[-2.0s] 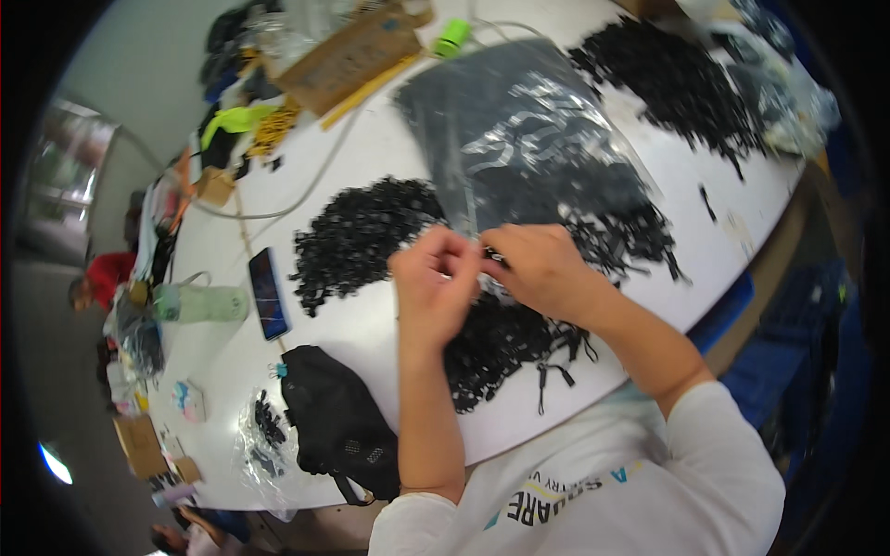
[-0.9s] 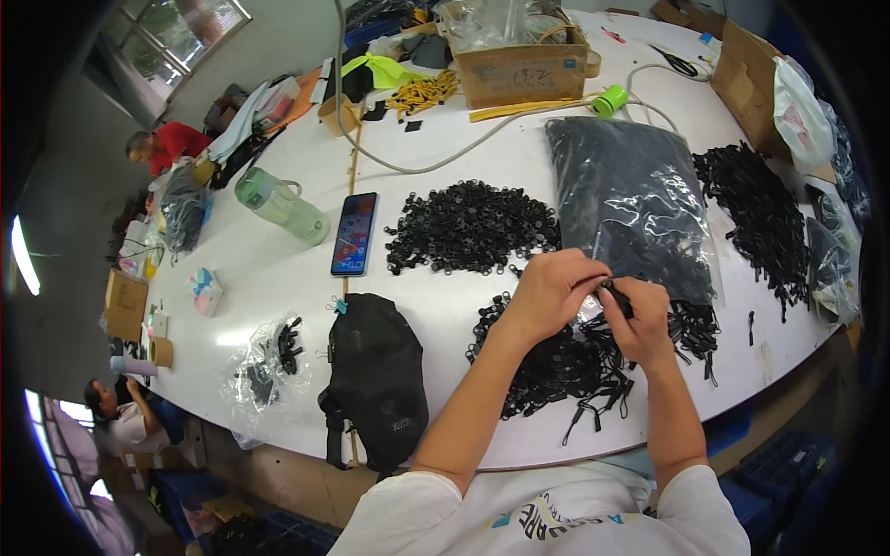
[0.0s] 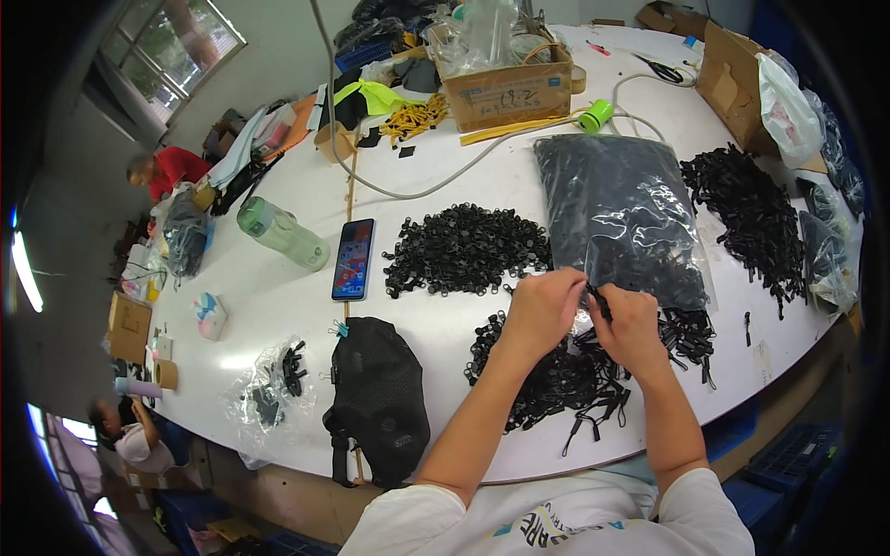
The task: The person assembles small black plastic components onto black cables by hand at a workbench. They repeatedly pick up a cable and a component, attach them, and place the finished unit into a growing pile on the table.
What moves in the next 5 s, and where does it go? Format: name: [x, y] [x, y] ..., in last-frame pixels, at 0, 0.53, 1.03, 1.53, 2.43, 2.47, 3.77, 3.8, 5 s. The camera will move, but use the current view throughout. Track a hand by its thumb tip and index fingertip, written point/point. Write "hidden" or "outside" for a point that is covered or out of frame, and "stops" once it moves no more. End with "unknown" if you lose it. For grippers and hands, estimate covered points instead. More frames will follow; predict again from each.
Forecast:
black cord zipper pull: [599, 300] [598, 302] [610, 315] [574, 321] hidden hidden hidden hidden hidden
small black zipper slider: hidden hidden hidden hidden [509, 289] [507, 289] [537, 289] [541, 292] [563, 295]
left hand: [579, 285]/[582, 276] [582, 287]/[579, 284] [597, 298]/[592, 293] [566, 302]/[553, 311] [502, 292]/[481, 287] [502, 295]/[481, 287] [525, 288]/[521, 286] [530, 289]/[526, 288] [560, 286]/[549, 288]
right hand: [592, 302]/[605, 305] [590, 301]/[605, 308] [596, 315]/[602, 316] [575, 322]/[593, 325] [599, 275]/[602, 290] [596, 279]/[597, 292] [583, 304]/[592, 314] [580, 305]/[593, 318] [579, 311]/[590, 308]

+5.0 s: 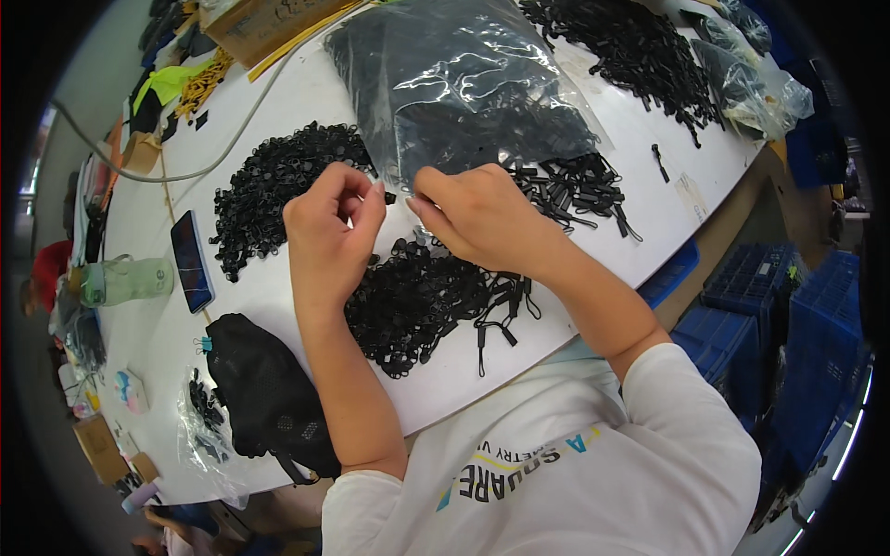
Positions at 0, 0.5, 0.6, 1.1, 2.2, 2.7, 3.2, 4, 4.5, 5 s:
small black zipper slider: [388, 197] [406, 203] hidden hidden hidden [399, 214] [400, 201] hidden hidden hidden
black cord zipper pull: [423, 197] [429, 209] [427, 203] hidden hidden [415, 225] [419, 213] [429, 196] [445, 186] [467, 203]
left hand: [378, 188]/[365, 196] [396, 193]/[381, 202] [395, 190]/[381, 199] [420, 186]/[407, 193] [412, 167]/[426, 200] [385, 175]/[392, 187] [395, 180]/[401, 176] [415, 205]/[415, 176] [409, 170]/[406, 167] [442, 184]/[429, 186]
right hand: [418, 208]/[430, 198] [425, 212]/[427, 200] [425, 209]/[420, 195] [441, 200]/[436, 192] [429, 202]/[432, 187] [409, 232]/[433, 221] [410, 223]/[435, 217] [433, 206]/[438, 197] [435, 193]/[449, 190] [442, 209]/[458, 211]

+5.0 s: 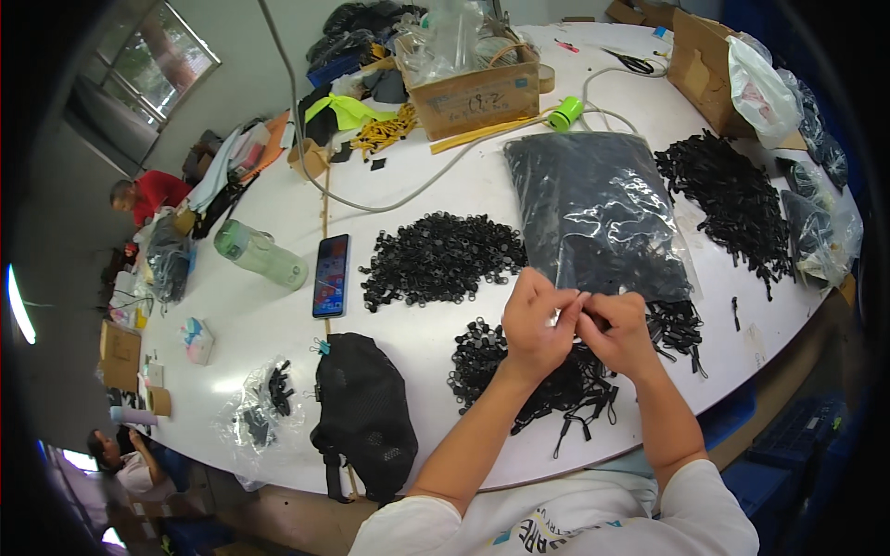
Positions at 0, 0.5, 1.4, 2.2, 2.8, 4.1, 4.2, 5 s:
black cord zipper pull: [597, 318] [582, 317] [684, 278] hidden hidden hidden hidden hidden
bunch of black cord pulls: hidden hidden [679, 285] [599, 298] [635, 281] hidden hidden hidden
black cord zipper pull: hidden hidden hidden hidden [632, 263] [543, 330] [543, 331] [528, 338]
left hand: [584, 300]/[578, 299] [562, 295]/[568, 291] [507, 301]/[490, 294] [591, 323]/[576, 332] [517, 329]/[498, 318] [486, 312]/[473, 315] [486, 313]/[475, 315] [459, 310]/[457, 309]
right hand: [576, 318]/[587, 323] [569, 324]/[580, 323] [706, 248]/[677, 240] [617, 287]/[609, 261] [623, 262]/[599, 254] [546, 333]/[542, 329] [547, 333]/[537, 323] [537, 345]/[537, 341]

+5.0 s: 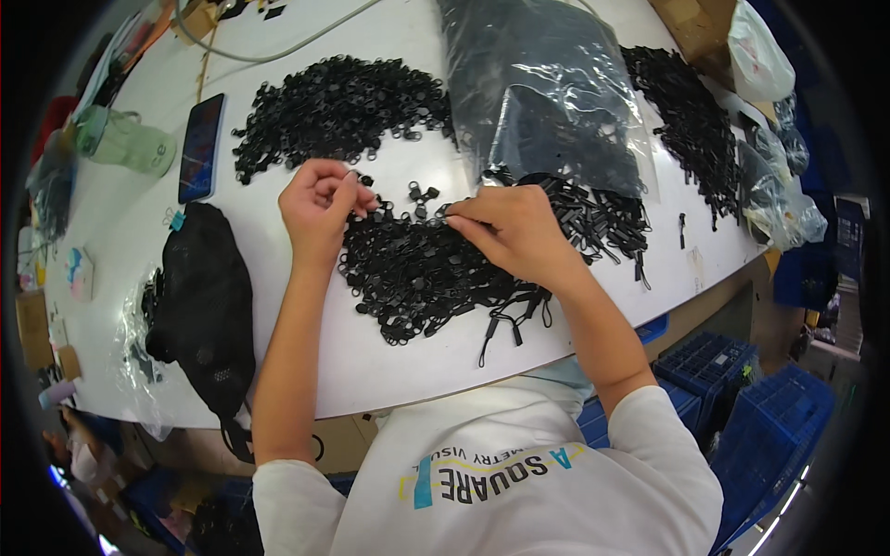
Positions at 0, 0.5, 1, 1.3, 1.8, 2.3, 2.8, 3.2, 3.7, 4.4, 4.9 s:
small black zipper slider: [366, 181] [392, 211] [425, 230] [419, 226] hidden hidden hidden hidden [421, 248] [421, 233] hidden
black cord zipper pull: [445, 213] [435, 222] [433, 233] [426, 233] [429, 256] [442, 246] [430, 243] [428, 237] [434, 256] [423, 244] hidden
left hand: [353, 174]/[351, 173] [384, 205]/[378, 208] [418, 231]/[410, 238] [414, 226]/[413, 239] [400, 219]/[397, 242] [418, 224]/[432, 217] [414, 244]/[426, 227] [422, 240]/[433, 223] [430, 250]/[419, 248] [413, 233]/[417, 228] [392, 247]/[375, 262]
right hand: [457, 222]/[457, 216] [443, 232]/[442, 218] [442, 248]/[447, 248] [423, 247]/[442, 241] [426, 262]/[443, 253] [433, 258]/[451, 248] [434, 253]/[437, 239] [453, 245]/[449, 231] [429, 263]/[452, 252] [433, 261]/[448, 257] [420, 275]/[451, 269]

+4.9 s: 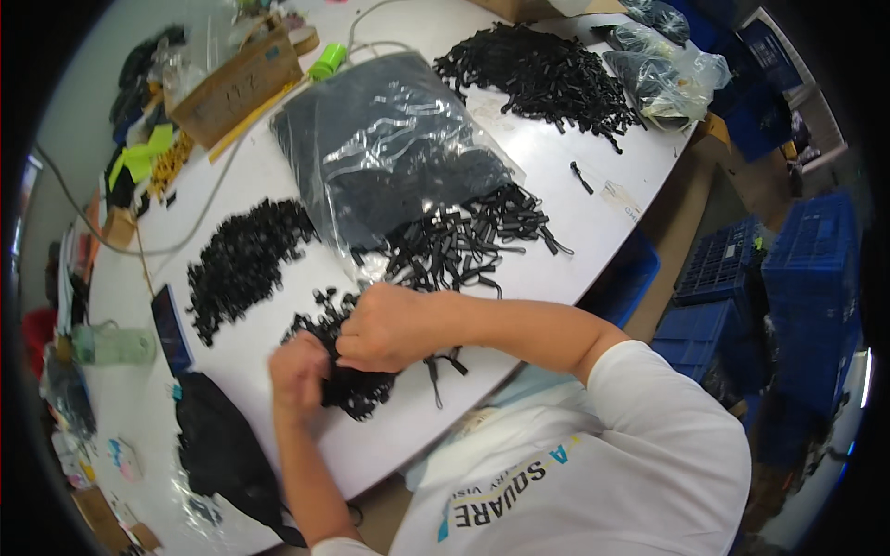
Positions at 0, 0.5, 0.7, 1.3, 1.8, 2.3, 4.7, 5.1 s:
bunch of black cord pulls: hidden [468, 175] [404, 247] hidden hidden hidden hidden hidden
black cord zipper pull: hidden hidden hidden hidden hidden [381, 255] [349, 321] [362, 331]
left hand: [320, 345]/[318, 360] [295, 324]/[289, 330] [302, 316]/[286, 302] [313, 325]/[305, 313] [316, 328]/[311, 311] [317, 329]/[312, 322] [334, 322]/[336, 330] [344, 329]/[348, 341]
right hand: [350, 356]/[371, 340] [460, 141]/[443, 152] [383, 224]/[370, 238] [391, 265]/[372, 259] [380, 278]/[361, 236] [380, 262]/[389, 251] [352, 332]/[349, 319] [355, 340]/[357, 329]

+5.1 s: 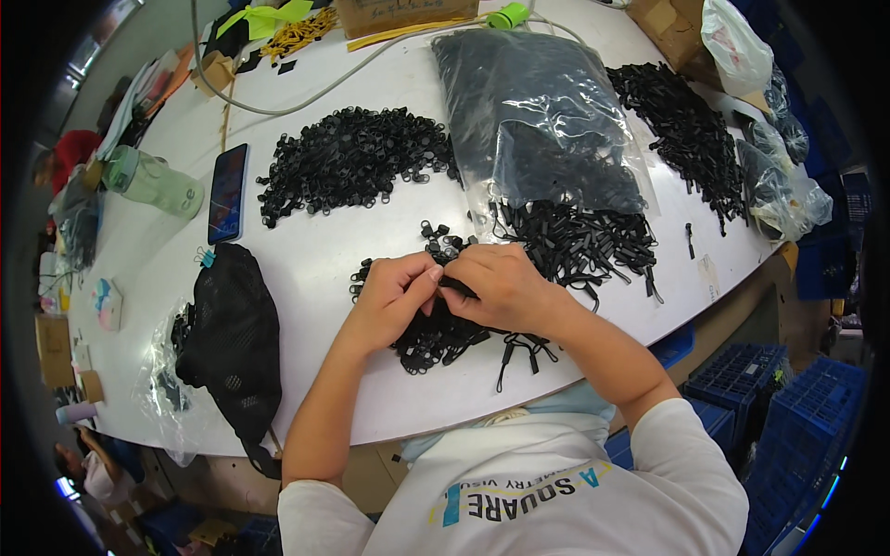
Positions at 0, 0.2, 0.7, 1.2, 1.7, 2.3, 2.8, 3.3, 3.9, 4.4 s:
small black zipper slider: hidden hidden [441, 268] [432, 258] [430, 254] [394, 234] [412, 252] [430, 269] [433, 272] [440, 268]
black cord zipper pull: [456, 285] [459, 290] [468, 277] [463, 268] [459, 263] [407, 227] [453, 282] stops
left hand: [437, 274]/[433, 289] [423, 261]/[417, 276] [434, 258]/[442, 250] [421, 251]/[426, 248] [411, 243]/[420, 244] [364, 226]/[377, 232] [414, 257]/[422, 265] [417, 251]/[428, 260] [422, 259]/[430, 253] [429, 272]/[439, 256]
right hand: [446, 291]/[456, 281] [450, 294]/[458, 281] [448, 284]/[452, 270] [444, 274]/[447, 261] [443, 268]/[443, 259] [464, 246]/[437, 234] [447, 300]/[435, 271] [438, 288]/[439, 273] [440, 292]/[449, 284] [443, 285]/[448, 273]

